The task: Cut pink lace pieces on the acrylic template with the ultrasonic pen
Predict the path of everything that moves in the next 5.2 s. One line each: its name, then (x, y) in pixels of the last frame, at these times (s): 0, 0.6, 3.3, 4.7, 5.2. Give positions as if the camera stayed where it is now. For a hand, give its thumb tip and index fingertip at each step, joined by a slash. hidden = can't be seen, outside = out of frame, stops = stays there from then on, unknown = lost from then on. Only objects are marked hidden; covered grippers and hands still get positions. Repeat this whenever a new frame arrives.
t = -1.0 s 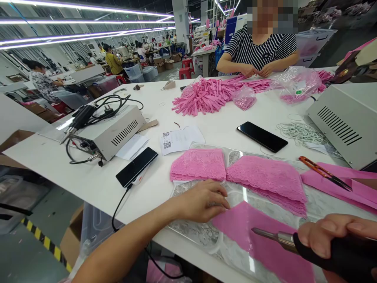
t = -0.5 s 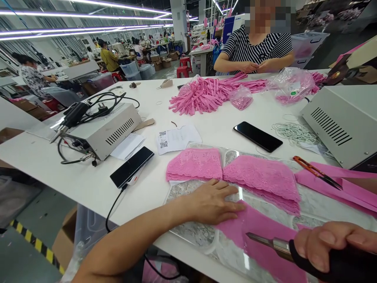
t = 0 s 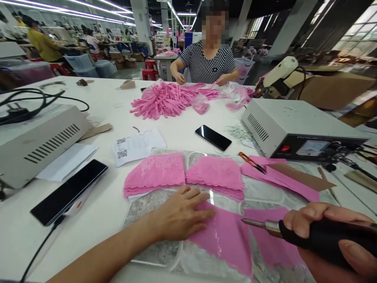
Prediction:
black ultrasonic pen: hidden (333, 238) hidden (213, 230) (210, 224)
left hand: (208, 226)/(214, 213) (208, 221)/(212, 215) (164, 216)/(183, 221) (158, 220)/(174, 228) (156, 222)/(176, 232)

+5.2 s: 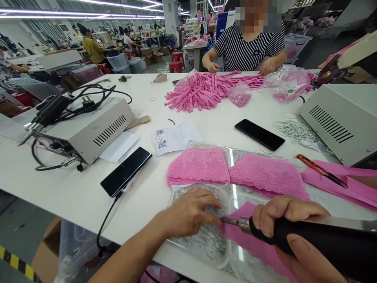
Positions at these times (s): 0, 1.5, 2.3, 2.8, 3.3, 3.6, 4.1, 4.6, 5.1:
black ultrasonic pen: (300, 236) (363, 215) (343, 219) (338, 226) outside outside outside outside outside
left hand: (199, 213)/(221, 227) (217, 229)/(236, 234) (212, 230)/(236, 235) (212, 230)/(233, 237) (226, 233)/(249, 235) (250, 222)/(263, 221) (247, 222)/(259, 218) (245, 224)/(257, 218) (242, 222)/(260, 218)
right hand: (289, 229)/(296, 226) (330, 199)/(337, 199) (319, 203)/(330, 210) (315, 210)/(320, 212) outside outside outside outside outside

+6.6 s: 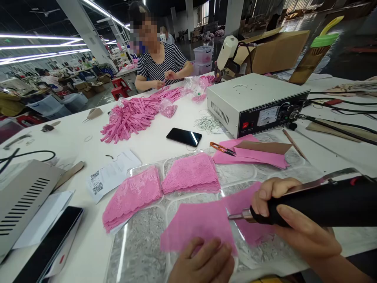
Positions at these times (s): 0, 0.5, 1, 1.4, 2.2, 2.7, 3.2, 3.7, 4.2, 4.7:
black ultrasonic pen: (306, 206) (314, 209) (309, 210) (322, 217) (328, 220) (330, 194) (308, 183) (290, 181) (296, 180) (296, 185)
left hand: (230, 275)/(231, 260) (238, 282)/(236, 263) outside/(236, 264) outside/(236, 265) (236, 281)/(235, 262) (209, 235)/(214, 215) (257, 255)/(249, 234) (262, 267)/(252, 241) (264, 272)/(253, 245) (264, 273)/(253, 247)
right hand: (279, 202)/(280, 199) (284, 204)/(285, 199) (278, 206)/(279, 202) (291, 212)/(291, 208) (302, 213)/(299, 209) (314, 188)/(313, 183) (279, 181)/(277, 176) (262, 179)/(266, 173) (276, 179)/(275, 176) (273, 185)/(274, 183)

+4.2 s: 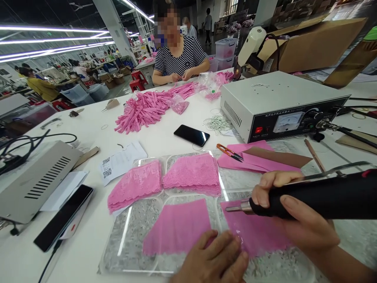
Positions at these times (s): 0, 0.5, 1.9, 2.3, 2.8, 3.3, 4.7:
black ultrasonic pen: (303, 200) (302, 205) (337, 204) outside outside outside (337, 195)
left hand: outside/(245, 256) outside/(244, 257) (248, 280)/(244, 256) (231, 231)/(233, 216) (257, 227)/(260, 216) (225, 223)/(232, 211) (228, 226)/(231, 215)
right hand: (279, 194)/(279, 191) (275, 200)/(277, 199) (314, 196)/(310, 193) (349, 180)/(355, 177) (365, 186)/(374, 180) (348, 183)/(357, 178) (312, 186)/(318, 183)

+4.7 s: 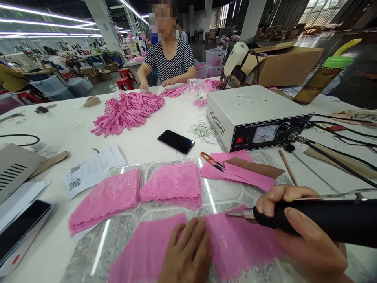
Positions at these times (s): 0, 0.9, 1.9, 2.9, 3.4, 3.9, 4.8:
black ultrasonic pen: (306, 217) outside outside outside (376, 237) (364, 229) (309, 224)
pink lace piece: (242, 242) (242, 242) (242, 242) (242, 242) (242, 242) (242, 242) (234, 232)
left hand: (207, 245)/(211, 232) (244, 264)/(243, 250) outside/(297, 263) (297, 282)/(292, 271) (301, 279)/(294, 270) (296, 276)/(293, 270) (295, 255)/(287, 253)
right hand: (285, 206)/(290, 203) outside outside (376, 233)/outside (370, 228)/(373, 226) (340, 217)/(350, 215) unknown

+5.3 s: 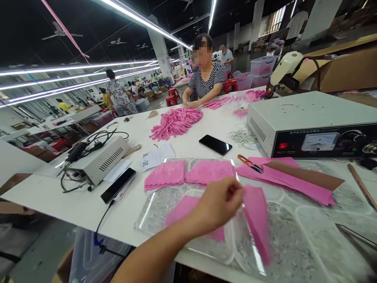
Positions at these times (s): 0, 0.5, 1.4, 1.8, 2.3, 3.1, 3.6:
pink lace piece: (188, 212) (188, 212) (187, 212) (151, 162) (141, 172) stops
pink lace piece: (254, 216) (195, 212) (183, 207) (148, 161) (141, 171) stops
pink lace piece: hidden (204, 177) (204, 177) (204, 177) (195, 173) (200, 171) (175, 206)
left hand: (238, 192)/(241, 195) (173, 210)/(175, 215) (166, 214)/(168, 219) (144, 165)/(145, 169) (183, 180)/(185, 177) (185, 172)/(188, 175) (159, 209)/(163, 213)

